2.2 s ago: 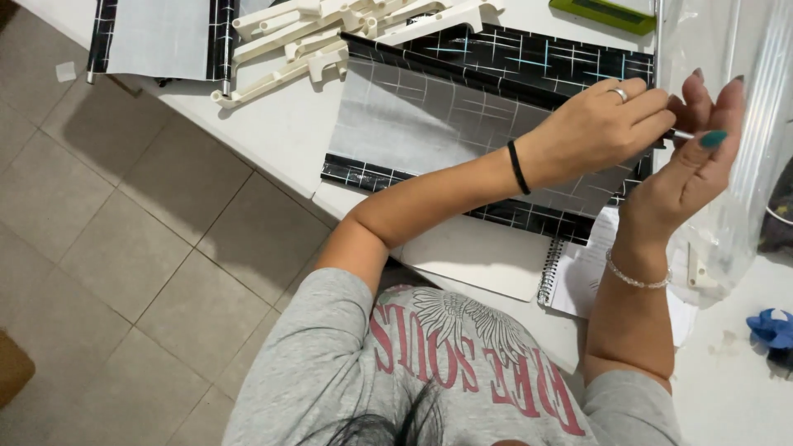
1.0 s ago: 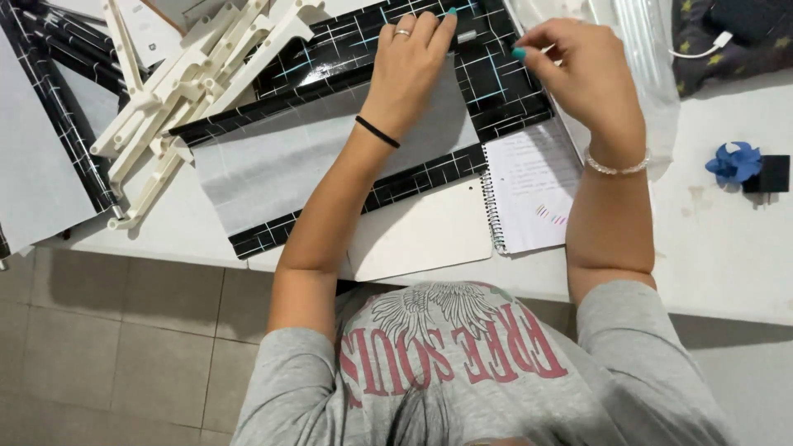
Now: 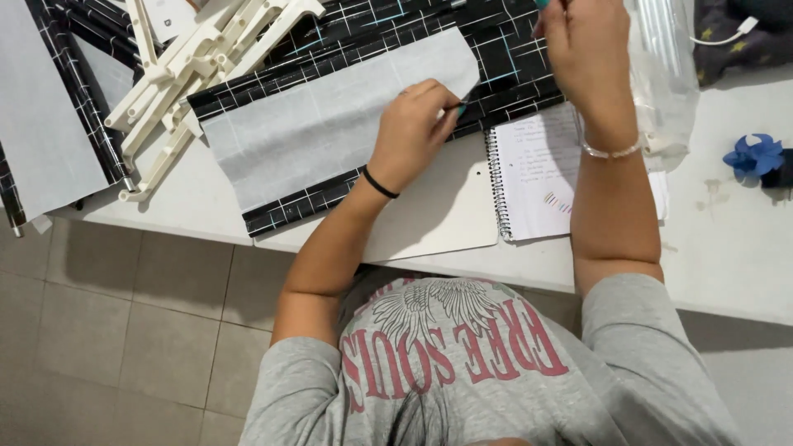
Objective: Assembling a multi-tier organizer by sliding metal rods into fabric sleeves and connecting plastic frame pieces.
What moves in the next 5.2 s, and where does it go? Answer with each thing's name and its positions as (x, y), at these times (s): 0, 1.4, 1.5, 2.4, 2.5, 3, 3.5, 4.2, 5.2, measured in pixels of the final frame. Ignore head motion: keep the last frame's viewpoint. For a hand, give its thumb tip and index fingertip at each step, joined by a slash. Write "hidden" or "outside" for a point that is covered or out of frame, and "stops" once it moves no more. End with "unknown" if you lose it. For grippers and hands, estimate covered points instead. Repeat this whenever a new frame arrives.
black grid-patterned fabric shelf with grey underside: (337, 121) (314, 129) (318, 126) (325, 128) (325, 128) (331, 138) stops
silver metal rod: hidden (591, 4) (472, 23) (440, 27) (436, 26) (432, 26) (424, 25) (390, 32) (405, 26)
left hand: (453, 110)/(452, 112) (418, 92)/(431, 74) (424, 95)/(430, 75) (442, 102)/(439, 77) (446, 108)/(446, 76) (433, 110)/(441, 109) (434, 112)/(443, 105) stops
right hand: (553, 1)/(540, 37) (551, 34)/(543, 18) (474, 76)/(462, 49) (453, 82)/(455, 82) (458, 83)/(453, 79) (465, 85)/(456, 66) (460, 82)/(457, 72) (458, 75)/(468, 89) (461, 74)/(454, 68)

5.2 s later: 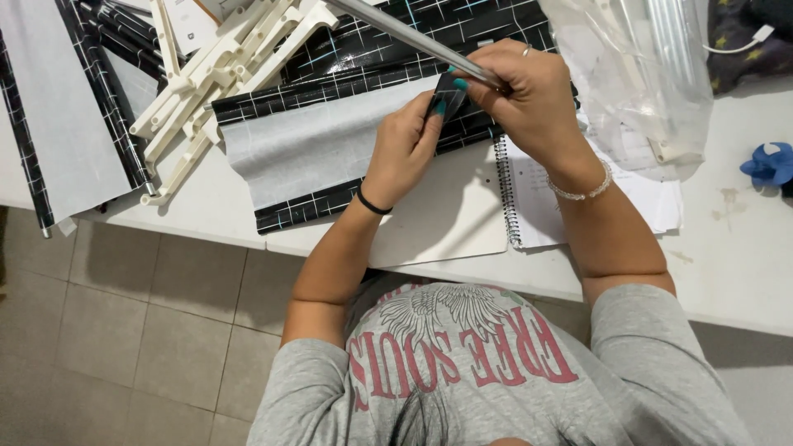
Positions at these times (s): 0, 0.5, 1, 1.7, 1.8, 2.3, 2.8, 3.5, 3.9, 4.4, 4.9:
silver metal rod: (409, 35) (415, 34) (393, 45) (397, 43) (395, 45) (392, 49) (384, 58) (391, 79) (590, 78) (639, 74) (633, 68)
left hand: (436, 112)/(447, 107) (439, 112)/(452, 94) (448, 116)/(460, 102) (441, 110)/(453, 106) (441, 110)/(452, 107) (440, 111)/(453, 102) (437, 109)/(440, 139) (447, 114)/(451, 113) (456, 122)/(459, 128) (466, 134)/(464, 134) (465, 134)/(463, 134)
right hand: (464, 81)/(457, 75) (464, 85)/(461, 78) (462, 96)/(465, 89) (466, 91)/(471, 84) (464, 92)/(471, 84) (464, 91)/(468, 87) (467, 95)/(466, 90) (463, 103)/(460, 100) (683, 23)/(634, 39) outside/(766, 66) outside/(735, 47)

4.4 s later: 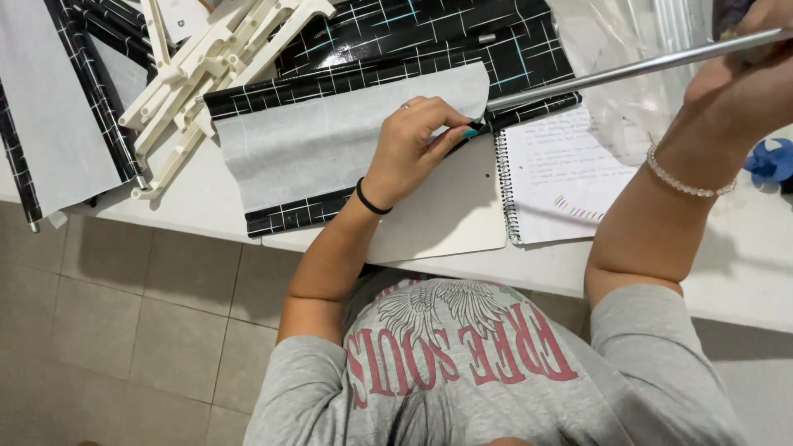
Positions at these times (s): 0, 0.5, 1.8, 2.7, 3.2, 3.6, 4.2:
black grid-patterned fabric shelf with grey underside: (347, 139) (349, 140) (334, 133) (331, 143) (318, 147) (320, 144) (326, 140)
silver metal rod: (644, 67) (640, 61) (624, 102) (536, 127) (501, 137) (480, 150) (481, 156)
left hand: (468, 128)/(466, 127) (467, 128)/(465, 128) (477, 147)/(485, 143) (432, 155)/(451, 169) (433, 145)/(443, 159) (430, 149)/(446, 164) (446, 149)/(451, 169)
right hand: outside/(774, 59) outside/(745, 39) (554, 121)/(528, 130) unknown

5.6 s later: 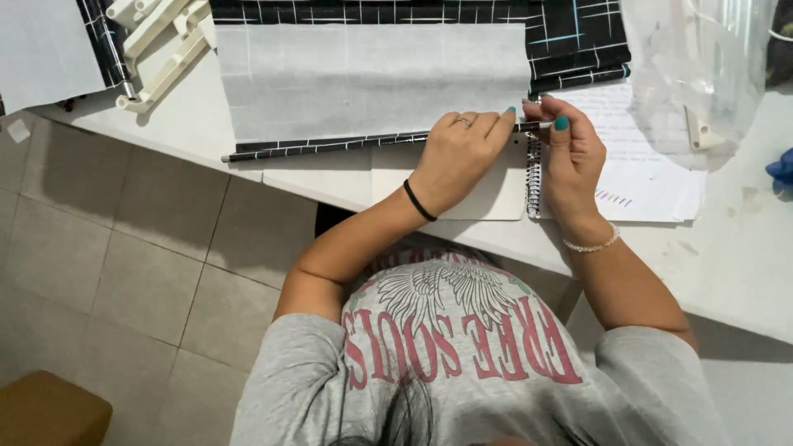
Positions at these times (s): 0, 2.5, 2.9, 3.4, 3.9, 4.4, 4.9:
black grid-patterned fabric shelf with grey underside: (374, 77) outside outside stops
silver metal rod: (387, 140) outside hidden hidden hidden hidden hidden
black grid-patterned fabric shelf with grey underside: (551, 25) (551, 25) (483, 26) (475, 24) outside (536, 28) (430, 82)
clear plastic bag of rods: (696, 68) (696, 68) (696, 68) (688, 69) (683, 56) stops
left hand: (497, 129)/(510, 116) outside (458, 84)/(450, 47) (450, 56)/(449, 78) outside outside (420, 26)/outside
right hand: (563, 118)/(547, 100) (618, 110)/(614, 93) (639, 113)/(622, 144) (707, 109)/(695, 107) (710, 76)/(704, 72) (692, 112)/(676, 109) (720, 76)/(710, 76)

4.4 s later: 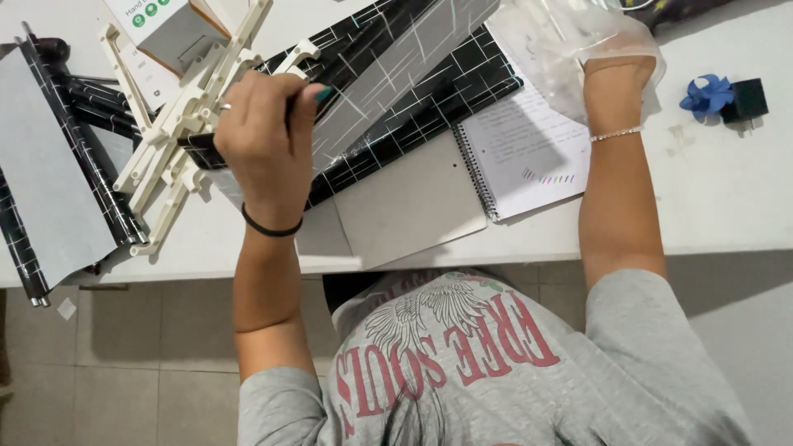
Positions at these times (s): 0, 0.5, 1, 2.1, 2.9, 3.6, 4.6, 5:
black grid-patterned fabric shelf with grey underside: (359, 99) (360, 149) (364, 151) (363, 151) (355, 154) (343, 153) (358, 150) (362, 142)
silver metal rod: hidden (584, 25) (637, 117) outside (515, 43) outside outside outside
silver metal rod: hidden (564, 27) (628, 122) hidden (475, 58) (480, 36) stops
clear plastic bag of rods: (576, 43) (571, 47) (561, 58) (518, 12) stops
left hand: (322, 90)/(304, 97) (341, 110)/(307, 83) (327, 106)/(313, 99) (365, 104)/(347, 73) (395, 60)/(403, 45) (418, 29)/outside (452, 49)/outside (429, 37)/(416, 37)
right hand: (609, 83)/(596, 86) (612, 48)/(604, 52) (688, 195)/(697, 227) (763, 245)/(767, 283) (544, 95)/(537, 106) outside outside outside

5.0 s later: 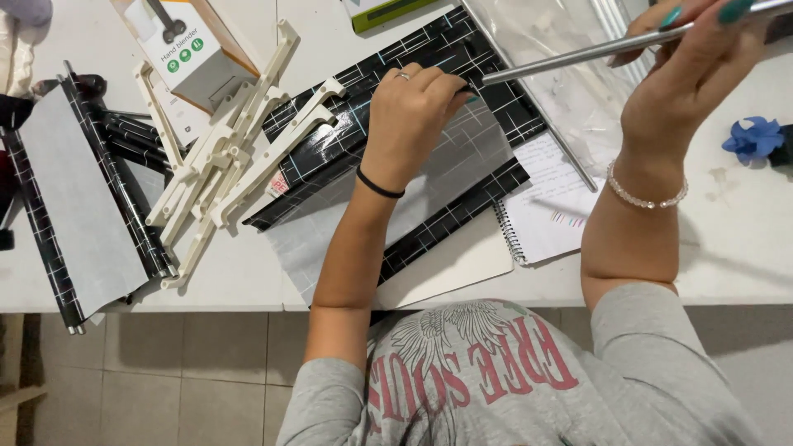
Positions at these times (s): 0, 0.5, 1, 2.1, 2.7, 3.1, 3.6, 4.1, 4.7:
silver metal rod: (632, 43) (595, 50) (588, 57) (586, 58) (591, 59) (589, 58) (591, 60) (590, 55) (613, 74)
left hand: (469, 90)/(456, 91) (429, 113)/(434, 115) (434, 112)/(439, 112) (444, 114)/(446, 116) (434, 113)/(449, 115) (437, 119)/(451, 117) (444, 112)/(449, 115) (443, 111)/(452, 108) (431, 108)/(435, 104)
right hand: (721, 17)/(675, 20) (656, 7)/(625, 31) (639, 24)/(598, 37) (635, 26)/(591, 41) (640, 26)/(590, 43) (638, 25)/(595, 36) (631, 32)/(588, 48) (626, 33)/(587, 45) (599, 70)/(576, 66)

